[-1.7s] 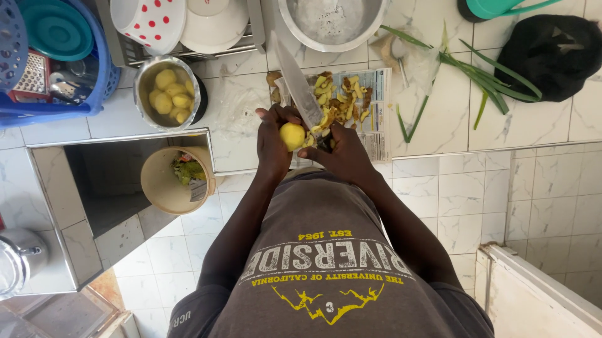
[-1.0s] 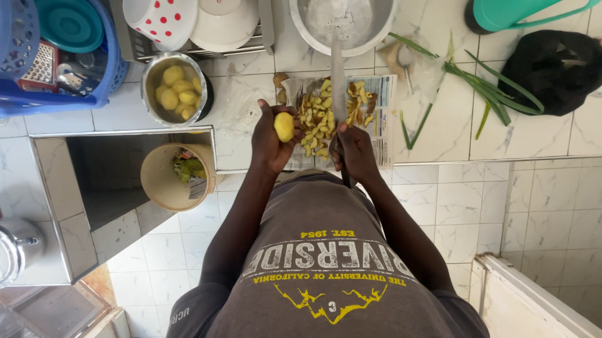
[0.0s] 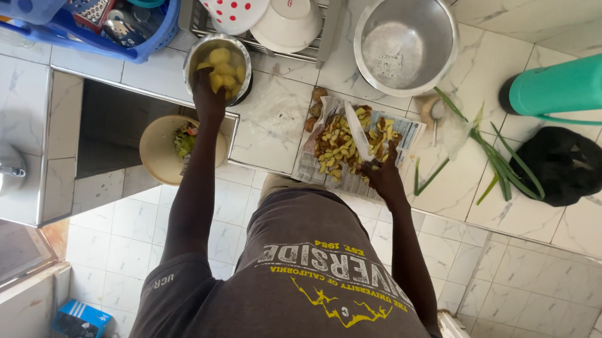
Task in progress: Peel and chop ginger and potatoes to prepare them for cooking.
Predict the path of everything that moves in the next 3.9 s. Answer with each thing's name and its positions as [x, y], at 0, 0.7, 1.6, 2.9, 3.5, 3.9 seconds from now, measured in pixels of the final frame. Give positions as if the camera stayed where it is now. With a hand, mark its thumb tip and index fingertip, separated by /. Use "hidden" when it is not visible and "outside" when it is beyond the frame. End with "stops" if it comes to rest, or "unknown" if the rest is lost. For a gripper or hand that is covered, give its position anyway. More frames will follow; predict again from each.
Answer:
large kitchen knife: [361, 143] [371, 158] [375, 154] [359, 126] [358, 120] [380, 127]
peeled yellow potato: [204, 69] [223, 80] stops
small potato: [310, 124] [310, 124] [321, 120] [347, 149] [351, 144] [361, 155]
left hand: [225, 88]/[213, 69] [330, 143]/[336, 132] [328, 126]/[321, 109] [343, 145]/[351, 141] [348, 137]/[351, 143] [356, 152]/[367, 140]
right hand: [356, 163]/[389, 145] [378, 167]/[376, 168] [378, 175]/[375, 179] [356, 156]/[371, 144] [360, 151]/[368, 143] [376, 158]/[368, 172]

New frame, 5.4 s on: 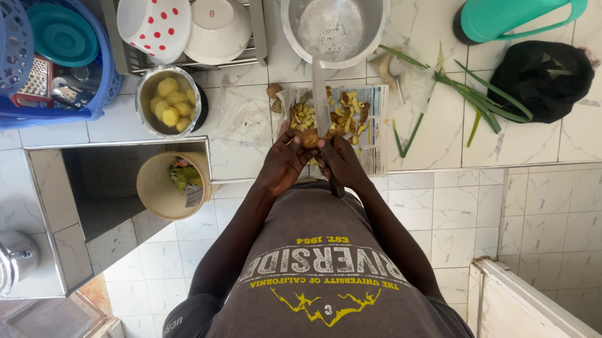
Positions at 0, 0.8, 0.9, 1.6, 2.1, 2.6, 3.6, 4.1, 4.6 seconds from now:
large kitchen knife: [323, 113] [311, 108] [313, 105] [310, 110] [310, 110] [301, 118] [312, 115] [304, 116] [297, 129]
small potato: [309, 139] [306, 136] [305, 134] [305, 141] [304, 140] [304, 145] [292, 136] [302, 152] [301, 155]
left hand: [299, 138]/[303, 132] [305, 138]/[306, 121] [305, 138]/[304, 119] [299, 142]/[307, 125] [299, 139]/[307, 121] [299, 139]/[307, 124] [281, 131]/[287, 125] [290, 144]/[307, 139] [295, 147]/[308, 149]
right hand: [321, 140]/[320, 156] [313, 140]/[321, 161] [317, 138]/[322, 155] [304, 150]/[317, 154] [304, 146]/[324, 157] [303, 150]/[324, 162] [315, 135]/[316, 152] [302, 161]/[307, 128] [304, 159]/[306, 151]

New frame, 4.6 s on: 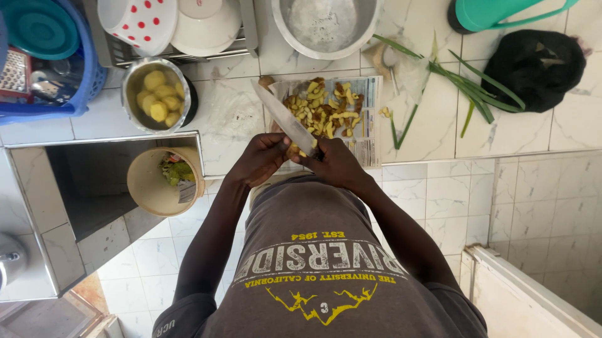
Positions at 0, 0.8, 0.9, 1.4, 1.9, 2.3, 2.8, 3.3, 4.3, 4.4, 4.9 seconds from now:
large kitchen knife: [290, 124] [292, 122] [303, 110] [301, 113] [304, 110] [304, 105] [298, 113] [297, 113] [295, 111] [295, 107] [287, 118]
small potato: [294, 150] [297, 146] [298, 138] [299, 142] [301, 138] [301, 135] [300, 139] [300, 144] [296, 140] [296, 139] [292, 143]
left hand: [288, 142]/[301, 144] [293, 135]/[301, 136] [293, 129]/[305, 122] [295, 137]/[303, 126] [297, 131]/[306, 122] [293, 131]/[299, 119] [295, 130]/[305, 123] [297, 132]/[305, 121] [298, 145]/[300, 121] [295, 147]/[294, 124] [295, 149]/[293, 129]
right hand: [298, 154]/[300, 146] [296, 151]/[312, 126] [293, 151]/[321, 117] [299, 152]/[310, 126] [301, 147]/[317, 118] [292, 145]/[322, 111] [296, 147]/[317, 121] [311, 142]/[300, 136] [298, 149]/[307, 119] [297, 149]/[309, 115] [300, 150]/[315, 157]

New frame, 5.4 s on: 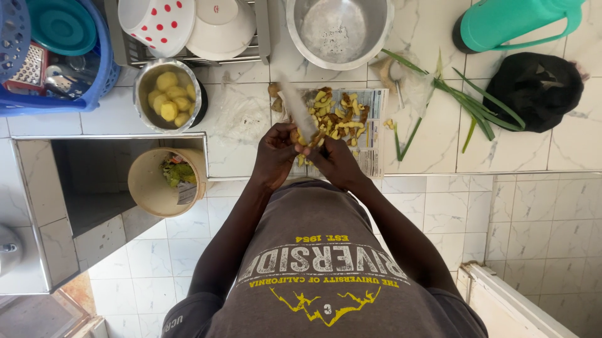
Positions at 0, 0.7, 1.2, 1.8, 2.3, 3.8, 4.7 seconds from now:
large kitchen knife: [301, 115] [300, 121] [318, 106] [308, 107] [299, 110] [318, 101] [301, 106]
left hand: [300, 145]/[294, 129] [307, 151]/[306, 132] [289, 135]/[300, 116] [282, 142]/[299, 125] [290, 141]/[300, 123] [289, 140]/[298, 118] [292, 147]/[299, 130]
right hand: [302, 148]/[314, 159] [309, 151]/[308, 141] [308, 147]/[315, 133] [295, 149]/[300, 135] [301, 144]/[311, 122] [307, 150]/[316, 144] [301, 146]/[314, 149]

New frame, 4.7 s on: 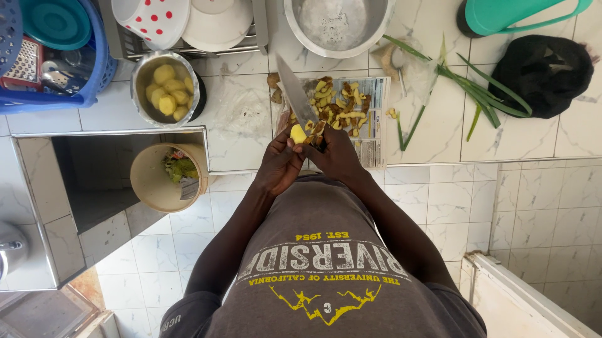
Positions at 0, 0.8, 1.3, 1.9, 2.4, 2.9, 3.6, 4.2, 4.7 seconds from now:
large kitchen knife: [299, 100] [304, 96] [304, 97] [308, 104] [308, 108] [309, 109] [297, 124] [296, 115] [281, 126]
small potato: [298, 134] [298, 134] [292, 131] [298, 143] [301, 144] [298, 145] [295, 156] [296, 154] [291, 154]
left hand: [292, 143]/[298, 125] [287, 141]/[294, 124] [274, 124]/[296, 115] [292, 151]/[297, 130] [300, 152]/[300, 130] [298, 161]/[291, 135] [299, 174]/[291, 149] [298, 170]/[291, 145] [294, 167]/[287, 145]
right hand: [301, 142]/[314, 144] [300, 141]/[303, 122] [294, 145]/[315, 109] [302, 146]/[306, 123] [310, 147]/[314, 145] [299, 155]/[320, 159] [284, 162]/[308, 171] [293, 157]/[321, 172] [283, 155]/[311, 174]

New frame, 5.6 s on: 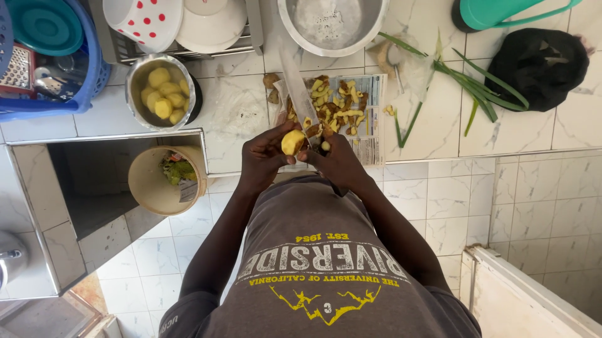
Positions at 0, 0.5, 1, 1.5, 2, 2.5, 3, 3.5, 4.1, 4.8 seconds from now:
large kitchen knife: [301, 101] [295, 108] [293, 109] [296, 111] [292, 110] [306, 94] [296, 96] [287, 100] [297, 97] [291, 97]
small potato: [293, 143] [295, 147] [294, 146] [290, 142] [295, 139] [291, 132] stops
left hand: [297, 159]/[289, 123] [298, 164]/[293, 132] [301, 162]/[295, 133] [299, 159]/[288, 132] [297, 147]/[292, 131] [277, 137]/[293, 112] [284, 138]/[293, 116] stops
right hand: [297, 150]/[304, 153] [304, 159]/[295, 145] [296, 149]/[314, 169] [303, 140]/[314, 174] [301, 145]/[325, 165] [301, 147]/[322, 151] [293, 137]/[313, 152] [296, 137]/[306, 147] [303, 138]/[305, 141] [292, 142]/[308, 126]

